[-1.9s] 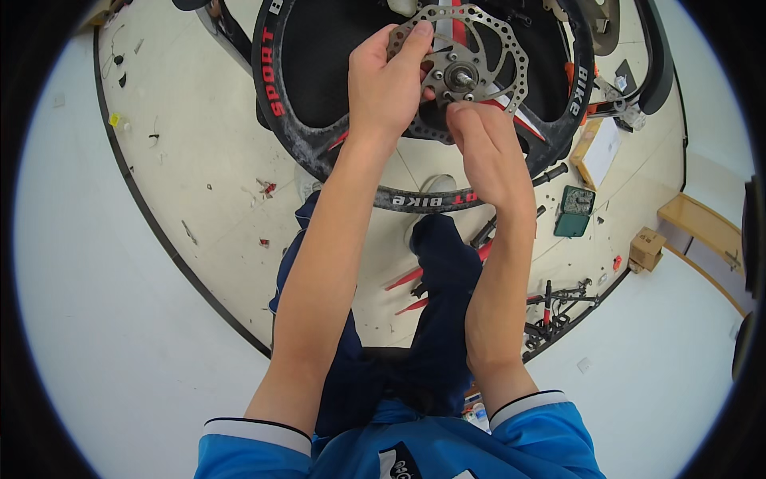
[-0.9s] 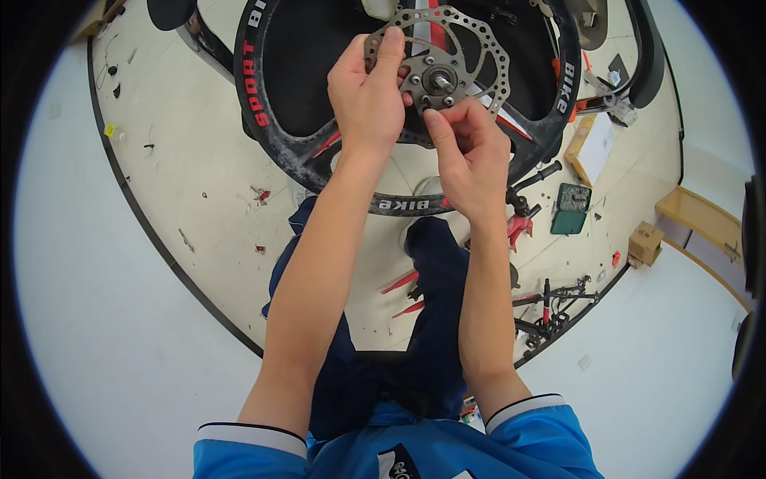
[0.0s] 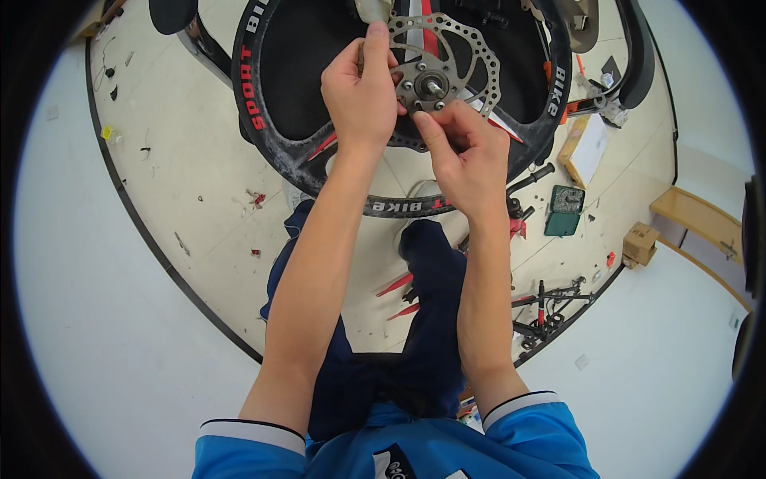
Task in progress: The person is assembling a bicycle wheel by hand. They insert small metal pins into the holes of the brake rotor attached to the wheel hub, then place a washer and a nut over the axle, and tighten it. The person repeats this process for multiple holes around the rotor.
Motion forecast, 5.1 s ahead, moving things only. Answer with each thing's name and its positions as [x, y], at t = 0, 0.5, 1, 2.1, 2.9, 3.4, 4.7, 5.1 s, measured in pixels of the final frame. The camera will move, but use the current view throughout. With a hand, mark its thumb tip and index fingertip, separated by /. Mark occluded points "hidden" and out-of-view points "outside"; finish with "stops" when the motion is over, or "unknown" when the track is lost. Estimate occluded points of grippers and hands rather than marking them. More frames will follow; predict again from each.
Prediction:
right hand: [419, 117]/[431, 128] [442, 135]/[448, 113] [450, 140]/[434, 78] [430, 130]/[431, 132] [424, 132]/[428, 141] [418, 125]/[419, 138] [415, 125]/[418, 142] [410, 117]/[411, 131]

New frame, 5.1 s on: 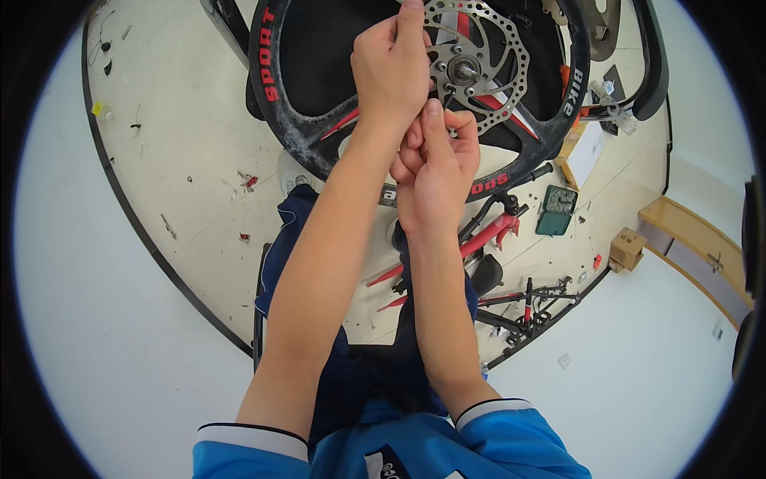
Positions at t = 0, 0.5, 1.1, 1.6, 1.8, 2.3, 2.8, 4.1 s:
black L-shaped hex key: [445, 104] [449, 106] [449, 107] [449, 110] [451, 111] [454, 109] [451, 109] [486, 106]
right hand: [436, 103]/[435, 118] [445, 107]/[436, 120] [445, 109]/[441, 125] [444, 108]/[442, 127] [439, 106]/[437, 125] [455, 111]/[440, 123] [444, 112]/[436, 131] [485, 114]/[487, 123]

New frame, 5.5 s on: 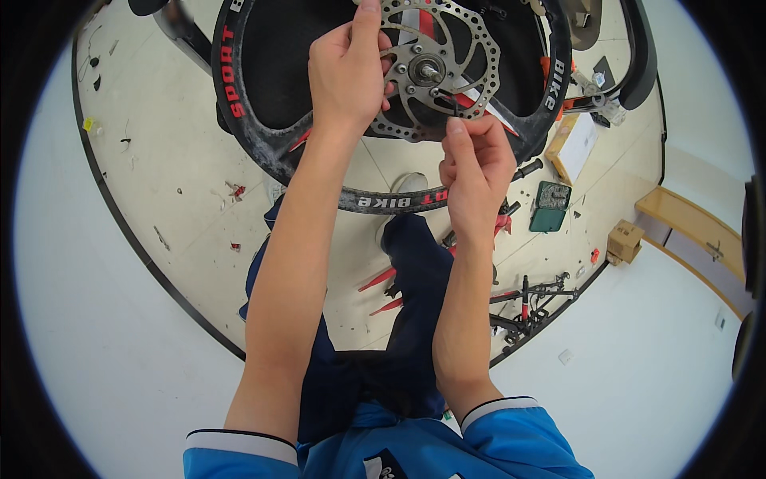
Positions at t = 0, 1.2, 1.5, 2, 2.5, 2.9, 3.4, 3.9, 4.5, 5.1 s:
black L-shaped hex key: [454, 107] [446, 108] [446, 106] [452, 103] [440, 101] [448, 124] [450, 120] [450, 113] [486, 100] [491, 88]
left hand: [373, 2]/[383, 47] [377, 3]/[386, 50] [392, 11]/[380, 52] [400, 19]/[386, 56] [393, 10]/[384, 52] [379, 23]/[378, 62] [381, 62]/[351, 31] [400, 66]/[351, 21] [409, 73]/[356, 25] [409, 71]/[361, 29]
right hand: [453, 118]/[454, 135] [444, 121]/[451, 139] [444, 118]/[453, 137] [457, 113]/[472, 108] [438, 106]/[440, 124] [438, 123]/[442, 125] [443, 121]/[453, 111] [444, 129]/[458, 113] [525, 103]/[518, 97] [488, 83]/[491, 64]

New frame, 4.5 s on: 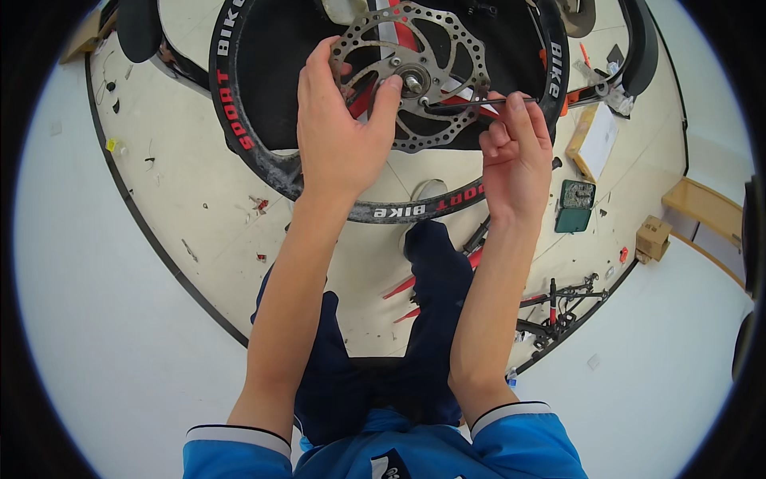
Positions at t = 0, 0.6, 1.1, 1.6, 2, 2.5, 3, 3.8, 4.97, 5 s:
black L-shaped hex key: [479, 103] [481, 90] [475, 78] [475, 132] [471, 140] [454, 158] [438, 141] [440, 165] [451, 151] [458, 149]
left hand: [396, 85]/[341, 45] [396, 83]/[346, 47] [394, 80]/[344, 46] [380, 77]/[352, 46] [392, 113]/[396, 95] [417, 146]/[434, 121] [412, 136]/[420, 112] [403, 128]/[417, 108] [418, 125]/[428, 103] [421, 127]/[431, 102]
right hand: [518, 101]/[513, 96] [475, 86]/[481, 65] [459, 76]/[463, 54] [470, 134]/[471, 132] [464, 140]/[469, 140] [438, 150]/[448, 139] [425, 132]/[434, 126] [423, 153]/[434, 134] [428, 138]/[440, 115] [429, 134]/[446, 109]

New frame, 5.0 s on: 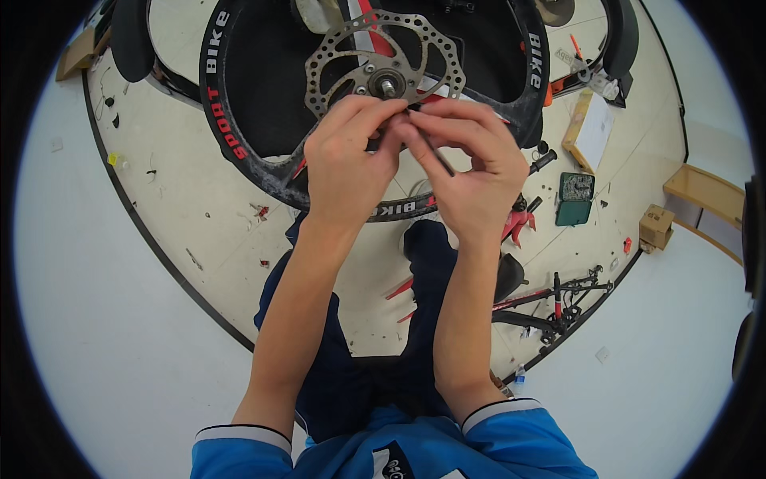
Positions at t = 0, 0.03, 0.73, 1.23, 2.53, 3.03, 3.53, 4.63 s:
black L-shaped hex key: [431, 147] [437, 145] [418, 149] [437, 134] [397, 152] [414, 131] [427, 131] [399, 139]
left hand: [400, 125]/[406, 103] [402, 126]/[409, 101] [400, 124]/[399, 107] [413, 125]/[411, 106] [383, 130]/[390, 104] [390, 131]/[387, 110] [394, 122]/[386, 110] [370, 114]/[369, 94]
right hand: [407, 136]/[415, 113] [408, 132]/[421, 107] [399, 139]/[406, 113] [422, 130]/[423, 104] [387, 138]/[388, 116] [387, 130]/[387, 101] [396, 121]/[409, 98] [369, 122]/[382, 106]

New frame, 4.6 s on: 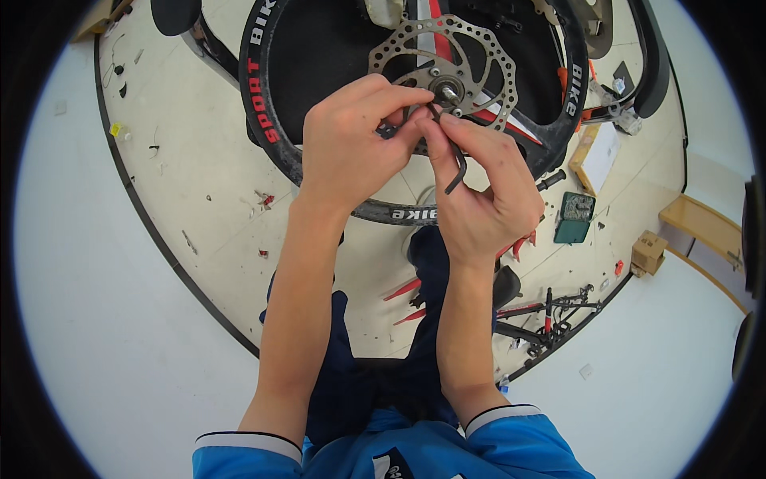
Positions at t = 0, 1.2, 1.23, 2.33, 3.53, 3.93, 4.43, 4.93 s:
black L-shaped hex key: [454, 147] [466, 145] [469, 145] [477, 122] [479, 122] [479, 133] [477, 124] [486, 132]
left hand: [422, 117]/[426, 97] [425, 120]/[430, 96] [425, 120]/[429, 96] [432, 106]/[443, 80] [438, 106]/[447, 84] [441, 108]/[447, 91] [440, 106]/[446, 84] [434, 100]/[445, 75]
right hand: [430, 126]/[450, 114] [435, 126]/[455, 107] [435, 126]/[454, 108] [448, 110]/[468, 94] [445, 113]/[463, 91] [446, 111]/[467, 97] [443, 114]/[466, 95] [459, 114]/[467, 86]

